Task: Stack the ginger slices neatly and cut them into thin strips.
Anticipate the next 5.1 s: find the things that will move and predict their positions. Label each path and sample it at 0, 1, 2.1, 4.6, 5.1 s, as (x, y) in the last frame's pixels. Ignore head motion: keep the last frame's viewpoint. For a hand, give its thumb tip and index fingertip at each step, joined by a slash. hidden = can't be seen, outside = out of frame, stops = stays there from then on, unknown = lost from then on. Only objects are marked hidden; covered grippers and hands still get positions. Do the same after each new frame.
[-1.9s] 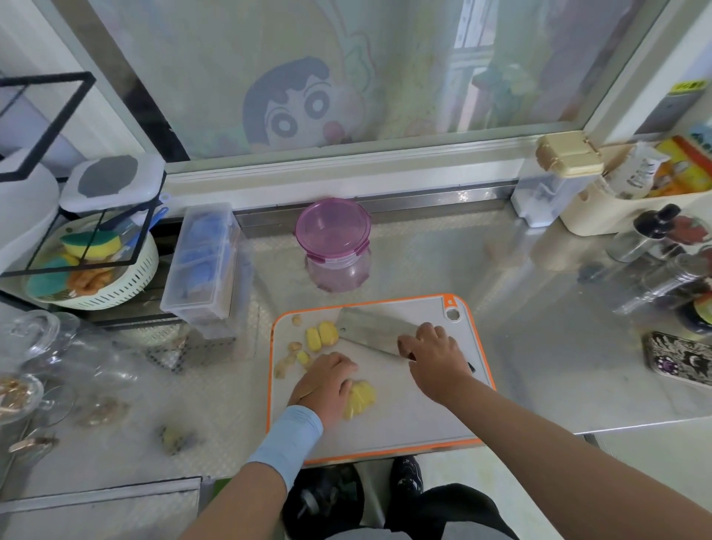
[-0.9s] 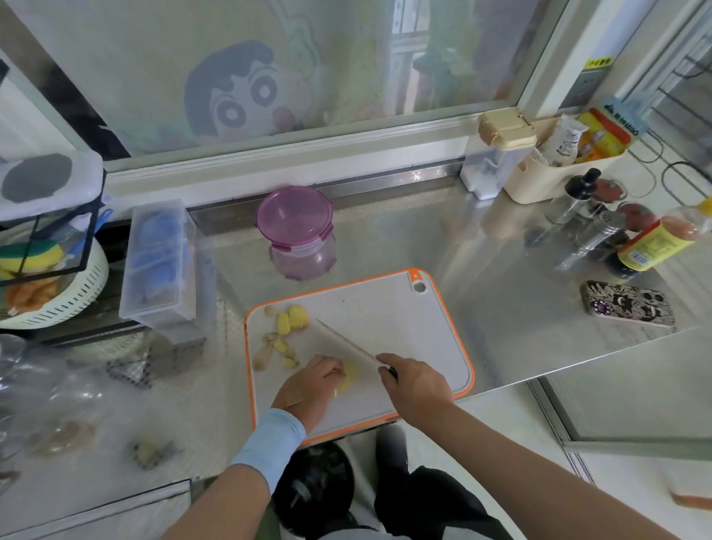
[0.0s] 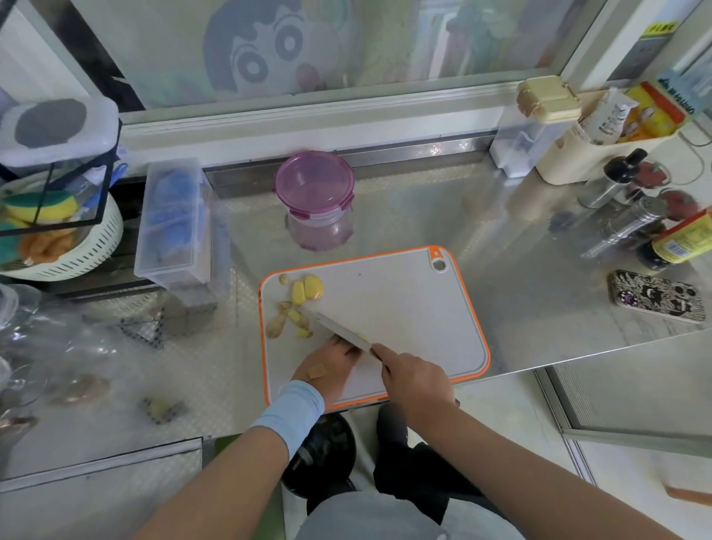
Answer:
right hand: (391, 361)/(377, 347) (395, 357)/(381, 343) (408, 377)/(386, 352) (403, 366)/(387, 354) (407, 369)/(392, 358)

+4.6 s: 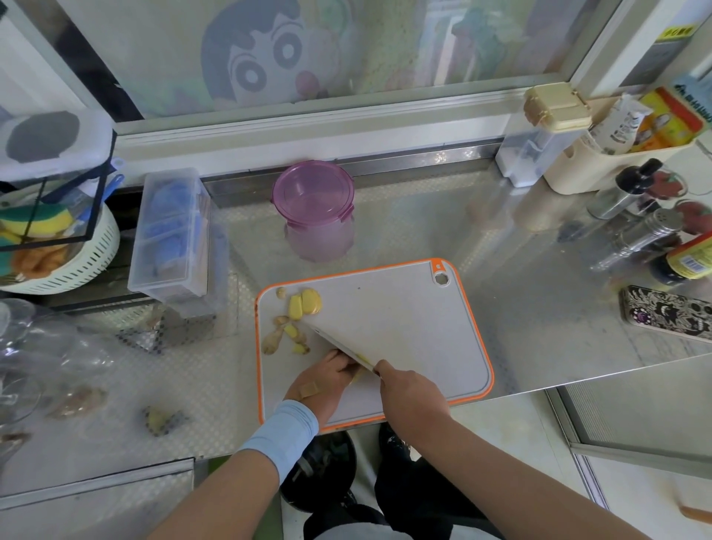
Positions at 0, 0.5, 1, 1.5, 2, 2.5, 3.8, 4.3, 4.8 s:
cleaver with black handle: (359, 357) (361, 360) (358, 359) (365, 365) (372, 370) (364, 365) (361, 363) (358, 360) (362, 366)
right hand: (401, 387)/(385, 374) (406, 391)/(390, 379) (398, 385)/(386, 378) (409, 398)/(395, 385) (414, 400)/(402, 392) (405, 391)/(394, 384) (402, 391)/(391, 382) (397, 386)/(387, 380) (405, 394)/(392, 384)

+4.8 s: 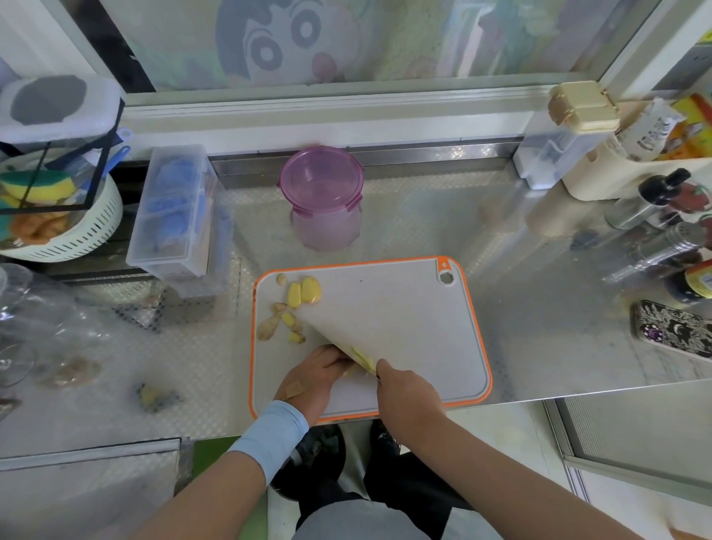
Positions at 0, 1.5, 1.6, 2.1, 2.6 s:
left hand: (335, 362)/(359, 370) (327, 382)/(351, 363) (327, 383)/(353, 364) (338, 374)/(355, 360) (333, 381)/(355, 360)

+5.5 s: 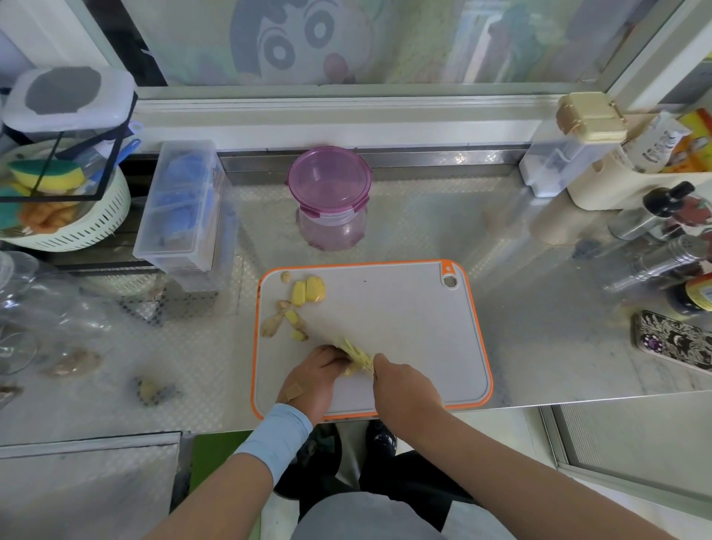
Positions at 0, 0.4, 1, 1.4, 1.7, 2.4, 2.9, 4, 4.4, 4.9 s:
cleaver with black handle: (355, 355) (354, 356) (356, 357) (353, 355) (357, 358) (356, 358) (355, 361) (364, 370) (344, 351) (368, 372)
right hand: (394, 384)/(385, 378) (394, 385)/(382, 374) (393, 386)/(385, 381) (391, 385)/(382, 377) (394, 385)/(385, 380) (394, 385)/(385, 377) (398, 391)/(385, 381) (399, 397)/(392, 391) (382, 379)/(369, 364) (405, 400)/(395, 389)

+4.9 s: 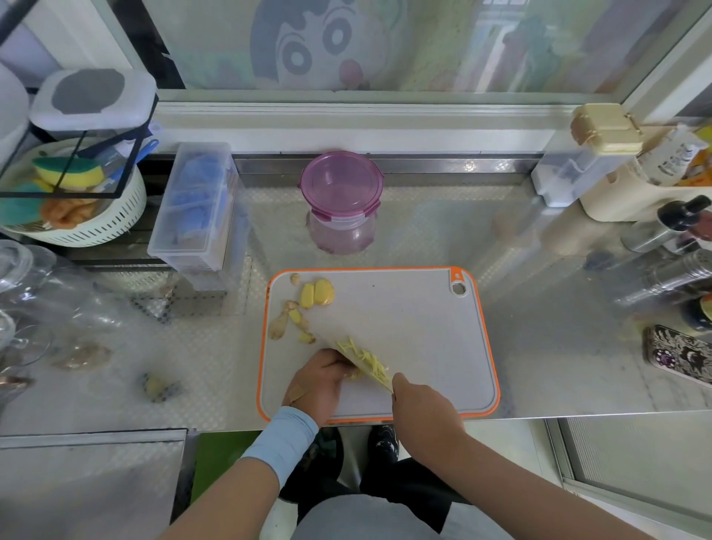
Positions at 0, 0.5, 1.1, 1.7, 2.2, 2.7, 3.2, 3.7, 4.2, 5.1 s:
cleaver with black handle: (375, 376) (363, 364) (361, 364) (363, 368) (371, 376) (356, 362) (374, 380) (367, 374) (355, 363) (360, 365)
right hand: (411, 407)/(402, 395) (400, 394)/(392, 387) (396, 391)/(387, 383) (401, 396)/(390, 386) (402, 401)/(397, 395) (392, 390)/(384, 380) (408, 410)/(400, 400) (399, 398)/(393, 390) (390, 390)/(380, 378) (393, 390)/(385, 385)

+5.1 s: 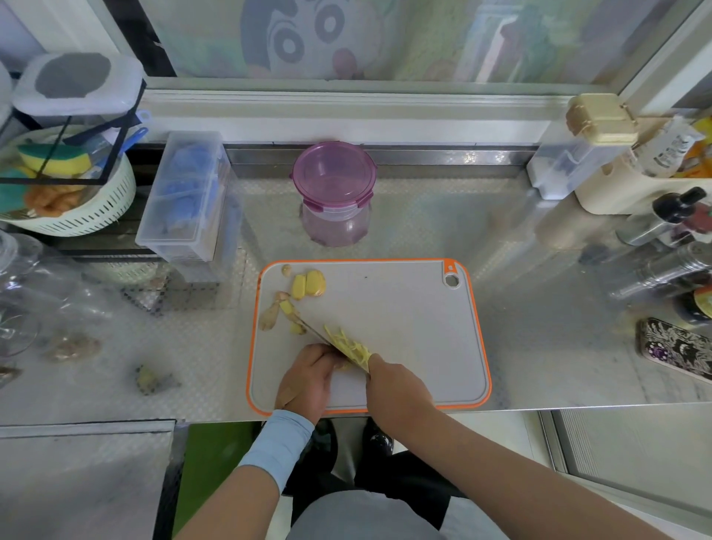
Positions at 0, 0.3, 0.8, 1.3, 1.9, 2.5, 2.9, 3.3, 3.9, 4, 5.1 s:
cleaver with black handle: (350, 356) (363, 370) (354, 360) (355, 365) (355, 364) (345, 357) (359, 369) (348, 356) (355, 364) (356, 363) (362, 371)
left hand: (334, 363)/(341, 358) (332, 366)/(342, 363) (336, 372)/(343, 365) (336, 383)/(345, 365) (340, 369)/(345, 364) stops
right hand: (383, 382)/(376, 376) (395, 396)/(390, 392) (386, 386)/(381, 380) (390, 391)/(380, 372) (395, 394)/(382, 370) (383, 386)/(372, 366) (393, 391)/(385, 377) (386, 384)/(375, 368) (391, 386)/(382, 380) (391, 386)/(383, 378) (395, 391)/(393, 388)

